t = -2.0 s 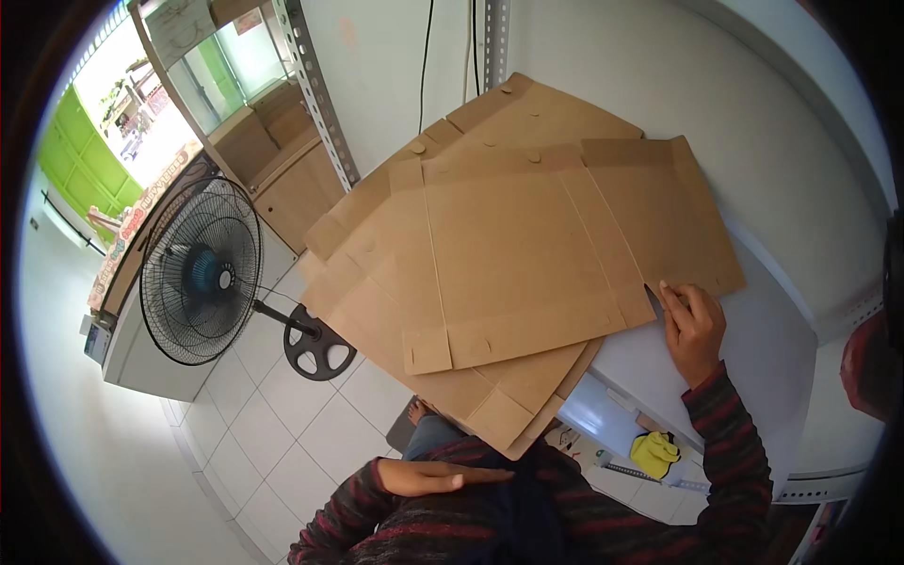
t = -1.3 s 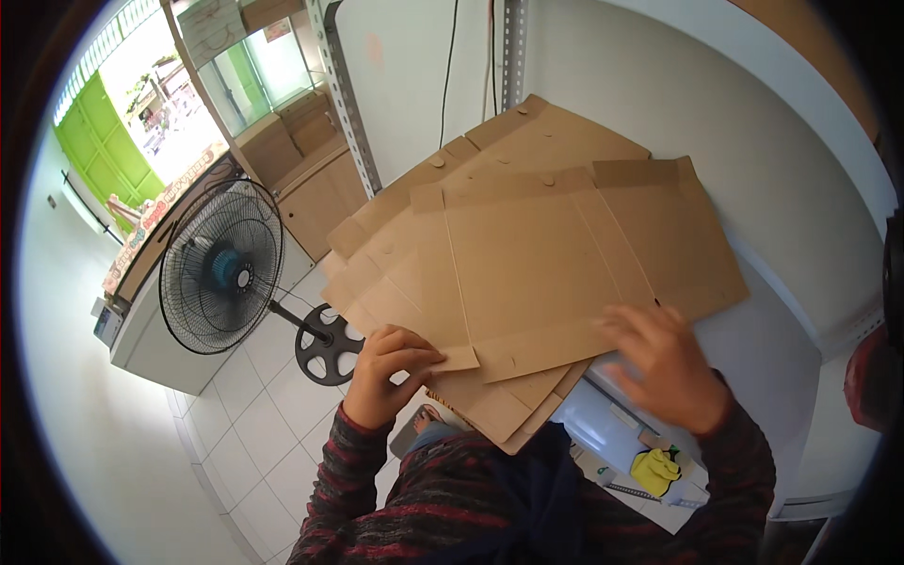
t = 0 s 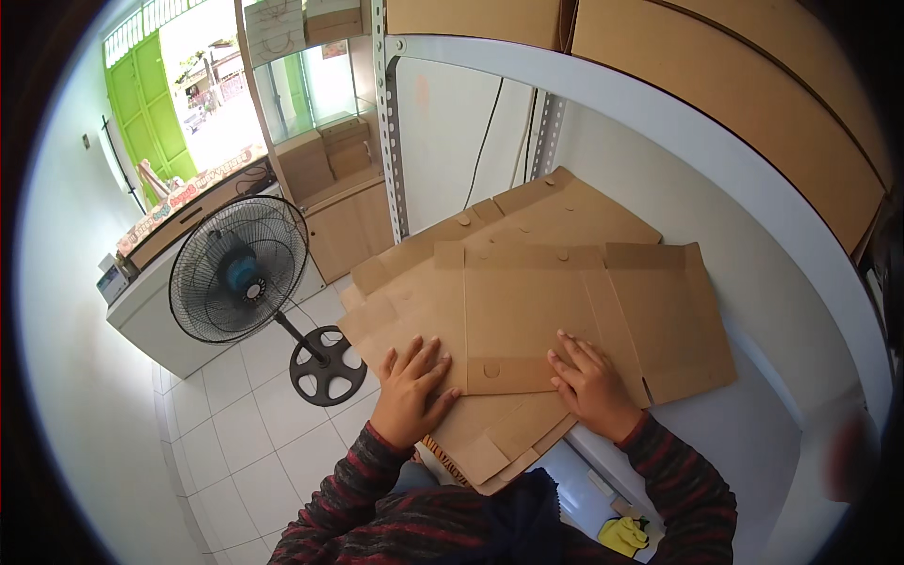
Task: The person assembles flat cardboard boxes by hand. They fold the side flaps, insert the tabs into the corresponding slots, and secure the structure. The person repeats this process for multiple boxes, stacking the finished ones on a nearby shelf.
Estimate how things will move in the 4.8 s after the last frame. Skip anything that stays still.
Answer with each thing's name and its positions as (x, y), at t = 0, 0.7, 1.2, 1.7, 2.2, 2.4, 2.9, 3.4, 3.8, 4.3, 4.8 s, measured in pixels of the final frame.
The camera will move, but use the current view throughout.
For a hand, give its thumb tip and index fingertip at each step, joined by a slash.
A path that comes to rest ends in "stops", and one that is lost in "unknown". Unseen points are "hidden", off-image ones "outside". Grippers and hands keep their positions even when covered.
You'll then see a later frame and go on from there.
brown cardboard box blank: (572, 319) (570, 316) (561, 336) (567, 340) (557, 376) (554, 379) (581, 361) (581, 357) (582, 358) (585, 356) (567, 340)
left hand: (454, 393)/(448, 358) (463, 392)/(459, 347) (436, 308)/(434, 263) (457, 294)/(442, 226) (453, 327)/(463, 279) (446, 346)/(458, 307) (450, 346)/(460, 309) (451, 359)/(459, 315) (469, 378)/(461, 315) (468, 375)/(457, 311) (447, 356)/(444, 294)
right hand: (555, 382)/(553, 355) (560, 378)/(566, 346) (559, 325)/(557, 291) (535, 293)/(537, 248) (544, 335)/(544, 304) (545, 349)/(542, 313) (610, 269)/(601, 248) (619, 314)/(611, 291) (648, 273)/(641, 253) (661, 327)/(659, 302) (692, 278)/(682, 253)

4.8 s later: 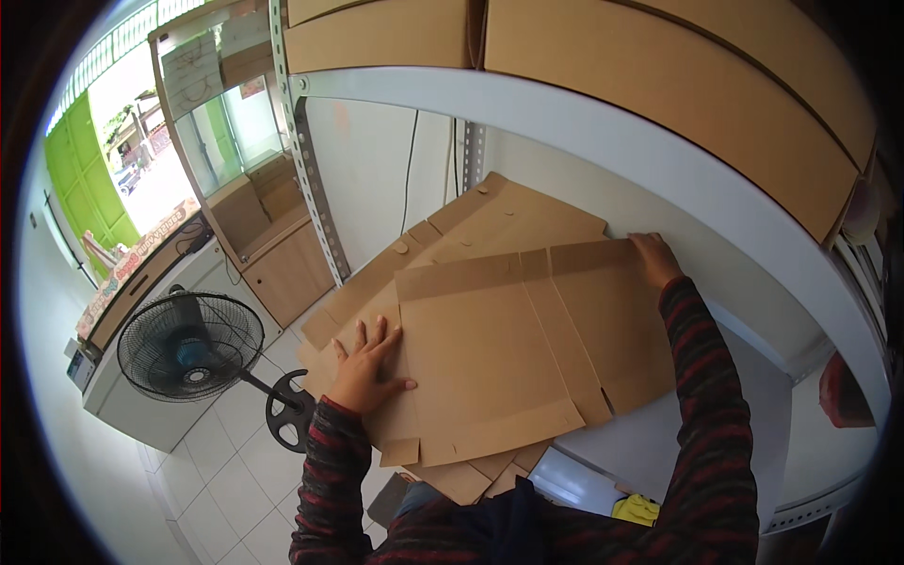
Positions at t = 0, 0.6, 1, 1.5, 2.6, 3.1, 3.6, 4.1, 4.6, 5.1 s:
brown cardboard box blank: (530, 346) (529, 346) (530, 343) (528, 339) (524, 328) (522, 328) (534, 347) (519, 335) (512, 351) (509, 353)
left hand: (414, 391)/(396, 329) (413, 390)/(395, 328) (422, 443)/(420, 376) (475, 444)/(485, 410) (458, 431)/(468, 415) (447, 436)/(466, 419) (449, 449)/(471, 436) (520, 397)/(534, 376) (619, 467)/(656, 412) (621, 471)/(652, 412)
right hand: (644, 257)/(630, 235) (661, 289)/(652, 258) (640, 424)/(631, 368) (612, 347)/(615, 325) (697, 322)/(701, 322) (700, 322)/(695, 326) (714, 318)/(702, 315) (683, 307)/(679, 295) (677, 310)/(672, 318) (688, 335)/(677, 323)

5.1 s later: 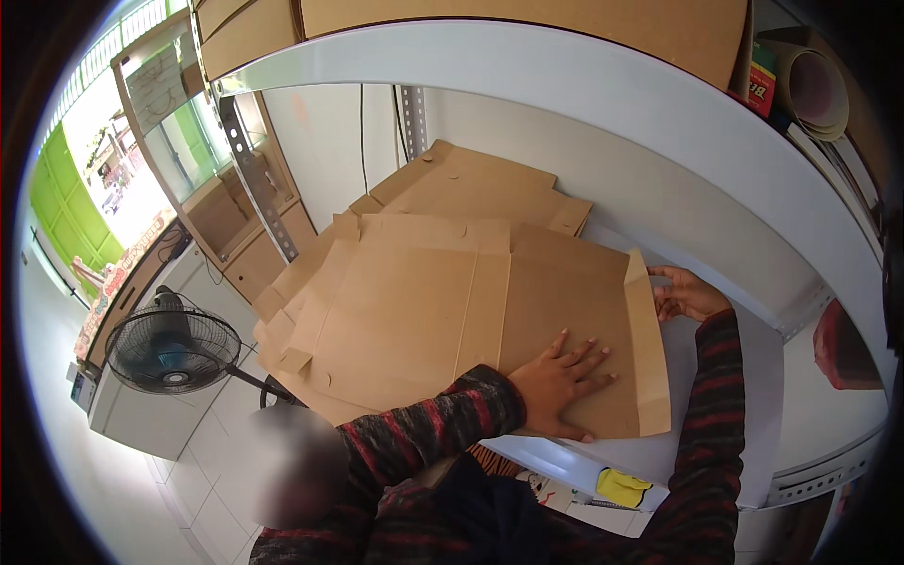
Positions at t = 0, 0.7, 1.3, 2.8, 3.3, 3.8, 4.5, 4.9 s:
brown cardboard box blank: (466, 318) (466, 314) (488, 322) (457, 299) (513, 304) (510, 307) (429, 323) (421, 321)
left hand: (585, 438)/(616, 372) (588, 436)/(614, 375) (541, 414)/(551, 348) (512, 372)/(525, 320) (538, 375)/(550, 322) (488, 367)/(486, 298) (491, 387)/(496, 328) (488, 384)/(495, 329)
right hand: (655, 288)/(645, 276) (606, 298)/(620, 276) (666, 285)/(657, 255) (537, 322)/(548, 266) unknown

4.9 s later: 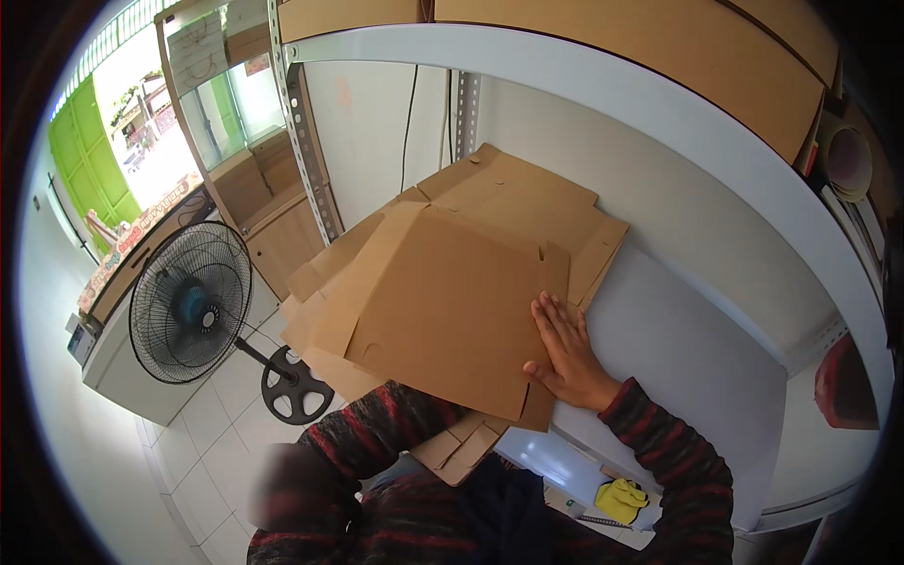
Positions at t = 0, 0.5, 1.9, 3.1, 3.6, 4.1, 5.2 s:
brown cardboard box blank: (459, 318) (465, 298) (521, 332) (533, 334) (527, 328) (545, 331) (547, 329)
right hand: (522, 367)/(539, 303) (572, 310)/(555, 293) (571, 443)/(561, 360) (552, 437)/(539, 366) (596, 379)/(587, 341) (474, 426)/(477, 421) (479, 433)/(484, 425)

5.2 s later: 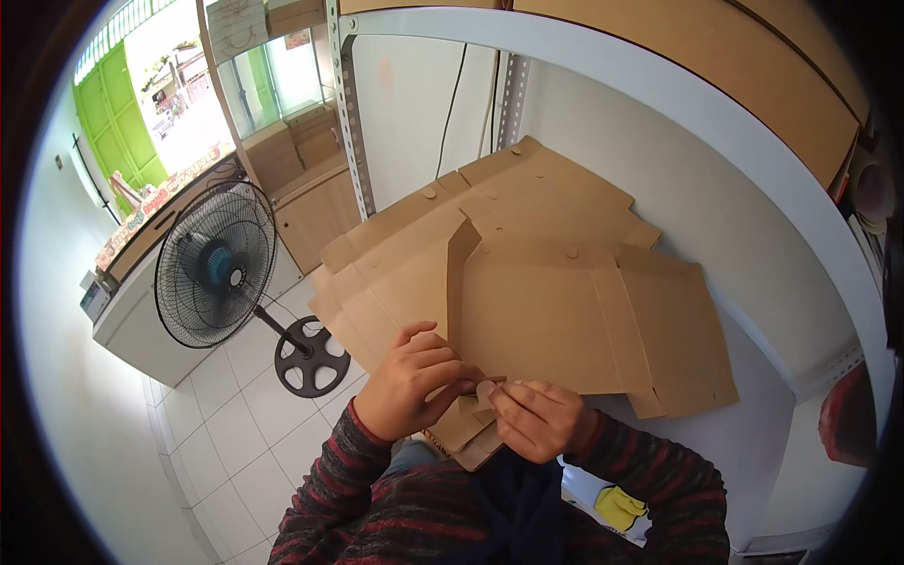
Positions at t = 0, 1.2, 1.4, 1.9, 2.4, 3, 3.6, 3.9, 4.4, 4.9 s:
brown cardboard box blank: (582, 322) (585, 310) (585, 310) (595, 317) (597, 315) (540, 307) (520, 271) (525, 271) (526, 271) (521, 240)
left hand: (466, 385)/(472, 374) (478, 378)/(478, 371) (482, 382)/(482, 374) (480, 388)/(476, 371) (459, 257)/(429, 263) (355, 305)/(367, 305) (410, 425)/(428, 422) (440, 227)/(440, 221) (478, 183)/(473, 180) (441, 245)/(432, 217)
right hand: (503, 419)/(509, 412) (496, 381)/(509, 379) (496, 382)/(507, 380) (503, 387)/(508, 363) (732, 366)/(746, 368) (766, 278)/(768, 269) (668, 273)/(675, 246) (580, 409)/(581, 376) (608, 439)/(608, 423) (680, 323)/(676, 310)

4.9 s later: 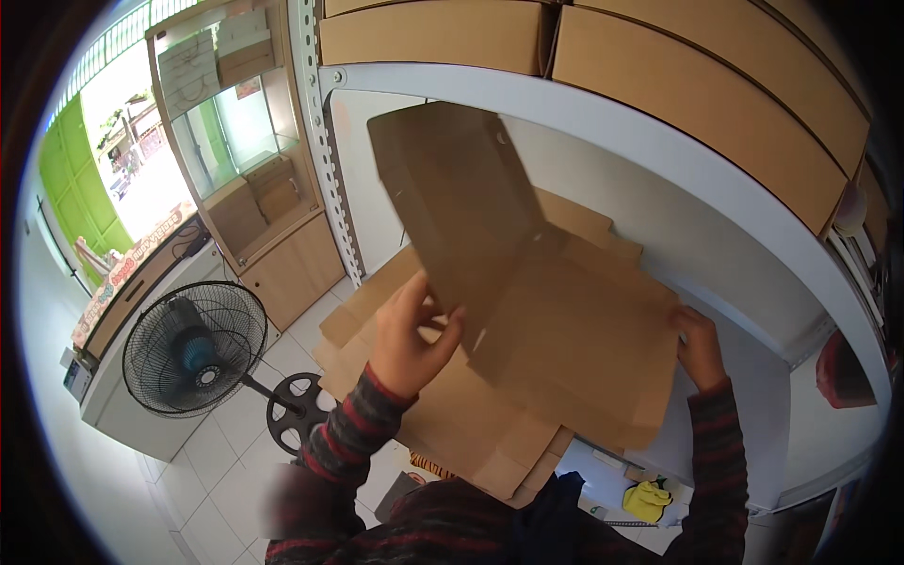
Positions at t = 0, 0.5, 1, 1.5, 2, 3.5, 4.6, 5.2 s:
brown cardboard box blank: (530, 290) (467, 310) (484, 307) (469, 314) (467, 305) (474, 298) (480, 301) (473, 311)
left hand: (456, 308)/(442, 281) (389, 392)/(381, 387) (572, 382)/(578, 364) (577, 364)/(577, 359) (572, 368)/(569, 370) (569, 383)/(574, 378) (576, 394)/(602, 374) (563, 394)/(566, 382)
right hand: (677, 332)/(672, 322) (626, 299)/(617, 283) (619, 374)/(621, 362) (587, 419)/(595, 408) (595, 412)/(594, 407) (594, 400)/(594, 400) (598, 391)/(605, 393) (592, 399)/(598, 408)

